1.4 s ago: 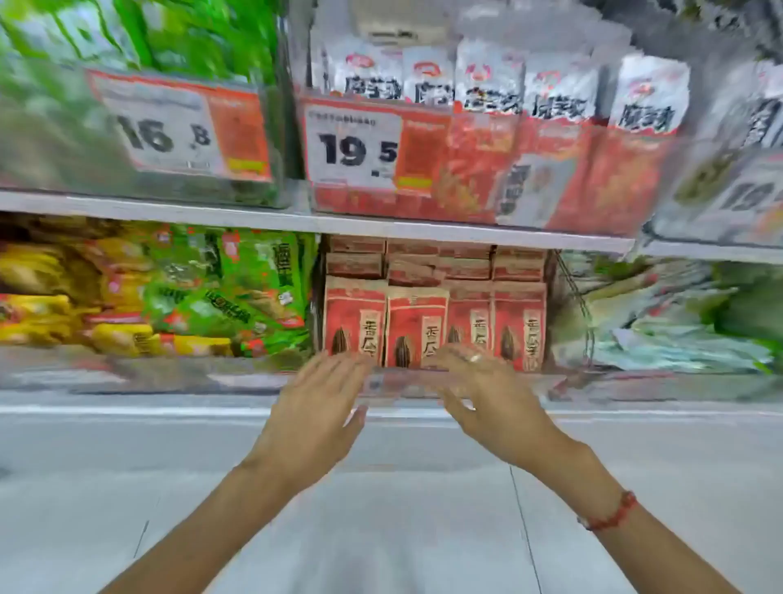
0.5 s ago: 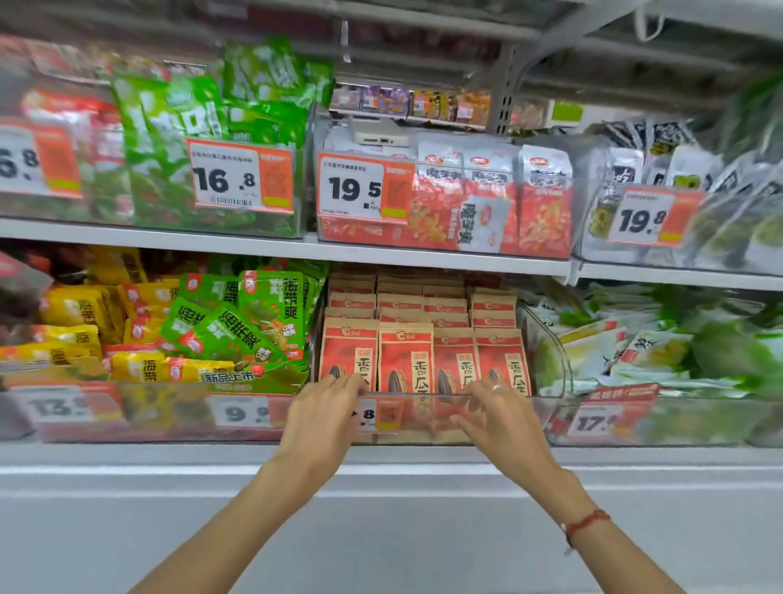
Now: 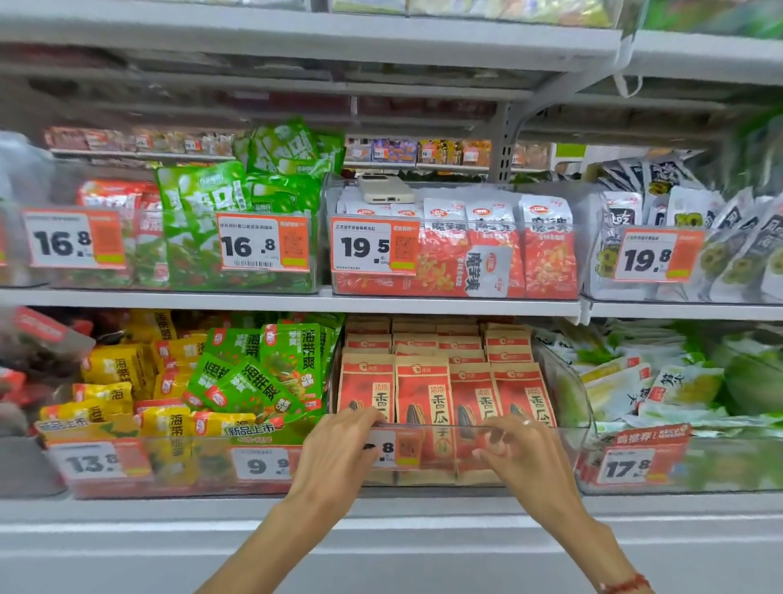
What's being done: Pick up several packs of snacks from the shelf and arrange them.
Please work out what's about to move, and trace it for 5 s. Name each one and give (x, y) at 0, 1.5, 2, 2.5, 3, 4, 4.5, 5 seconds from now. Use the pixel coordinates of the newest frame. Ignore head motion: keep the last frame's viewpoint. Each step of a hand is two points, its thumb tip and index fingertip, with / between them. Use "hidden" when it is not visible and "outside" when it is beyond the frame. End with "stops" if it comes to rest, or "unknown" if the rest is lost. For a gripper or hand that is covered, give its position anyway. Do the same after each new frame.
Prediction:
clear plastic bin of sunflower seed packs: (450, 423) (467, 483) (469, 498) stops
bunch of red sunflower seed packs: (366, 410) (366, 410) (366, 410) (385, 456) (420, 464) (391, 528) (337, 473) (344, 510)
left hand: (376, 445)/(386, 419) (388, 558)/(398, 494) (366, 519)/(325, 432) (369, 510)/(328, 433) (313, 499)/(313, 447) (356, 559)/(352, 533) (295, 529)/(295, 510) (355, 593)/(323, 528)
right hand: (471, 458)/(473, 433) (508, 522)/(509, 508) (392, 450)/(391, 408) (369, 438)/(372, 423) (440, 445)/(453, 436) (404, 499)/(401, 508) (356, 582)/(361, 513) outside/(347, 562)

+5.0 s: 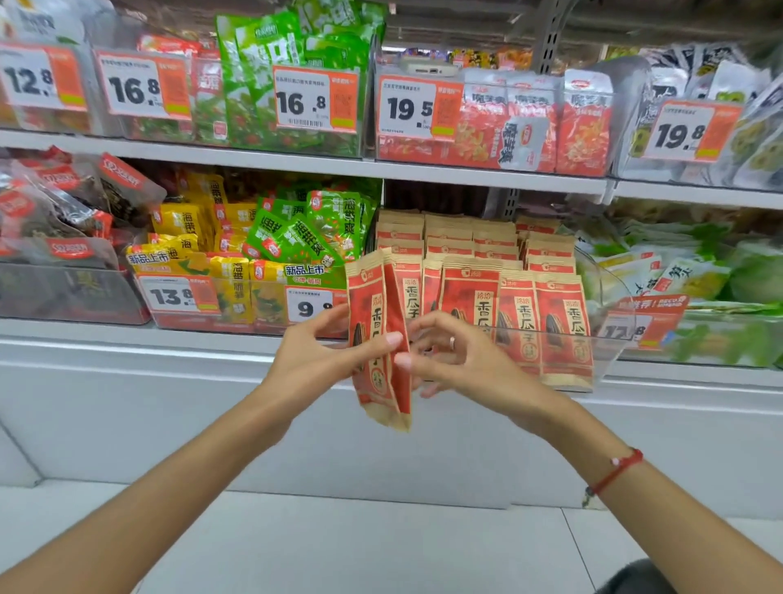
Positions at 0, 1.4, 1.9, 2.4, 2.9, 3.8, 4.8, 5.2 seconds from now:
bunch of red sunflower seed packs: (380, 340) (367, 311) (371, 308) (388, 308) (383, 324) (414, 249) (410, 266) (415, 263)
left hand: (405, 339)/(379, 306) (386, 301)/(352, 287) (370, 306)/(359, 304) (401, 329)/(401, 313) (409, 336)/(375, 314) (377, 289)/(362, 274) (380, 271)/(380, 241) (378, 273)/(377, 256)
right hand: (393, 361)/(396, 333) (393, 342)/(395, 277) (370, 378)/(395, 289) (397, 366)/(392, 318) (401, 337)/(396, 303) (433, 290)/(450, 246) (423, 245)/(431, 217) (426, 247)/(430, 230)

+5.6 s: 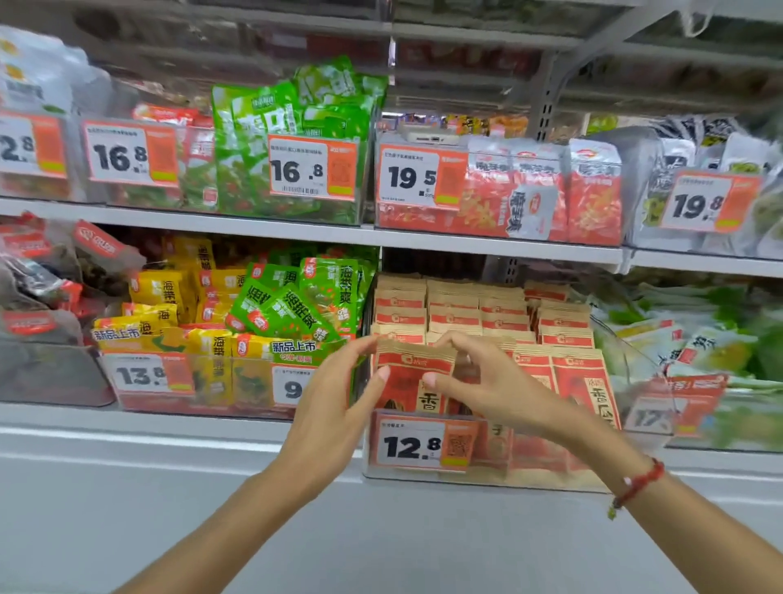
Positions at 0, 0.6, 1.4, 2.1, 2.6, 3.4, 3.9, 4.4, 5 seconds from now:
bunch of red sunflower seed packs: (399, 333) (399, 336) (425, 351) (467, 421) (456, 500) (393, 428) (414, 501) (394, 474) (380, 411)
left hand: (389, 367)/(390, 335) (355, 339)/(366, 327) (365, 382)/(375, 361) (433, 449)/(420, 406) (438, 493)/(440, 469) (379, 431)/(375, 410) (437, 520)/(395, 410) (425, 485)/(381, 396) (355, 399)/(351, 396)
right hand: (420, 374)/(416, 365) (393, 344)/(389, 321) (450, 299)/(440, 287) (509, 359)/(505, 343) (481, 399)/(477, 388) (429, 493)/(431, 411) (455, 463)/(419, 438) (433, 491)/(413, 431) (429, 431)/(427, 376)

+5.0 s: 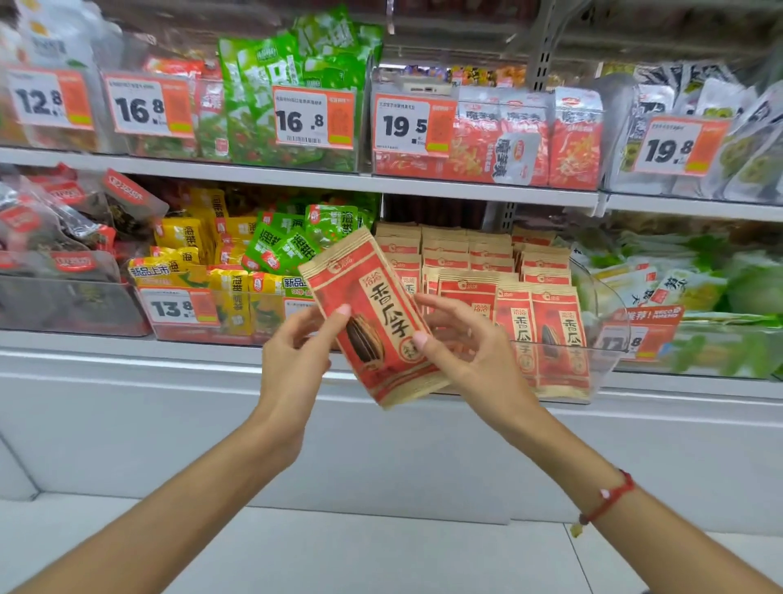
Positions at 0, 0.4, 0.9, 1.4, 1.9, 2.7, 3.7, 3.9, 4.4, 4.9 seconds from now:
bunch of red sunflower seed packs: (373, 318) (375, 328) (381, 331) (407, 377) (375, 343) (388, 293) (406, 237) (405, 259) (408, 236) (414, 310)
left hand: (353, 307)/(350, 307) (354, 318)/(342, 320) (384, 321)/(382, 311) (420, 374)/(401, 354) (391, 348)/(364, 322) (371, 310)/(386, 292) (403, 223)/(393, 160) (394, 232)/(391, 220) (393, 225)/(398, 198) (415, 288)/(429, 278)
right hand: (412, 332)/(411, 291) (362, 408)/(408, 297) (387, 397)/(392, 318) (415, 330)/(409, 320) (394, 370)/(397, 327) (396, 358)/(391, 314) (419, 227)/(418, 202) (420, 255)/(420, 234) (479, 294)/(461, 269) (484, 297)/(468, 274)

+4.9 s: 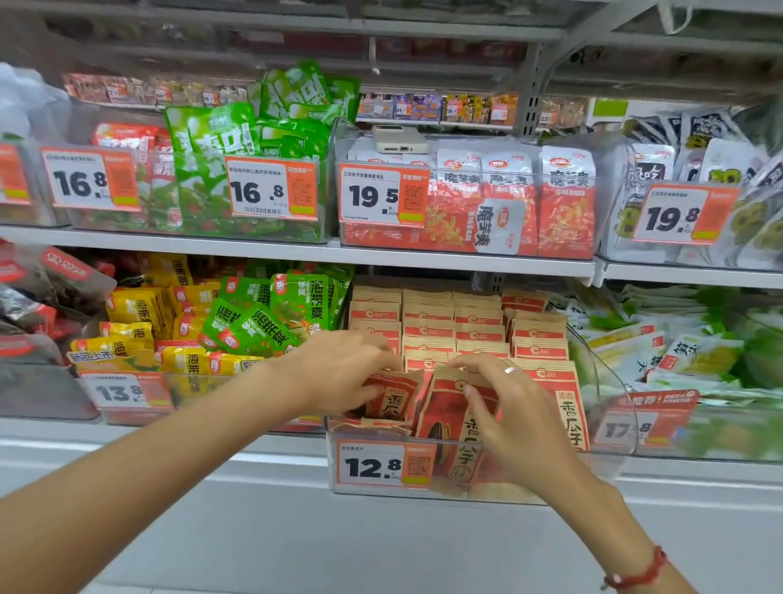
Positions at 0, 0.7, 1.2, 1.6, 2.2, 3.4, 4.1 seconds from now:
bunch of red sunflower seed packs: (374, 340) (375, 348) (375, 359) (362, 331) (329, 486) (341, 465) (342, 563)
left hand: (385, 381)/(403, 364) (375, 331)/(393, 304) (387, 323)/(393, 313) (345, 297)/(355, 280) (289, 434)/(253, 365) (319, 475)/(304, 429) (340, 586)/(357, 473)
right hand: (464, 393)/(445, 368) (452, 390)/(433, 364) (451, 390)/(433, 361) (444, 383)/(430, 344) (355, 511)/(359, 473) (344, 522)/(357, 463) (363, 482)/(344, 473)

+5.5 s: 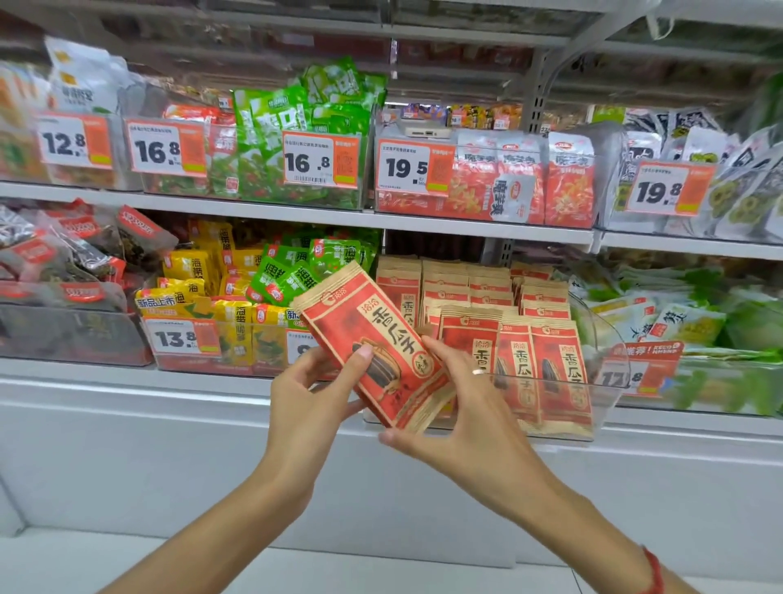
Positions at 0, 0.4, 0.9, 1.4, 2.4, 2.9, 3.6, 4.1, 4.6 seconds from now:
bunch of red sunflower seed packs: (373, 349) (378, 343) (417, 408) (360, 349) (397, 323) (429, 268) (393, 271) (402, 308) (398, 309)
left hand: (370, 351)/(369, 348) (374, 343)/(393, 335) (427, 424)/(420, 370) (394, 360)/(341, 325) (412, 336)/(403, 316) (401, 268)/(408, 237) (342, 309)/(344, 311) (345, 315)/(346, 315) (344, 323)/(347, 313)
right hand: (376, 429)/(415, 328) (387, 428)/(400, 357) (431, 351)/(418, 347) (372, 408)/(380, 349) (423, 369)/(412, 334) (429, 268)/(430, 228) (403, 264)/(393, 242) (408, 304)/(417, 294) (403, 294)/(410, 277)

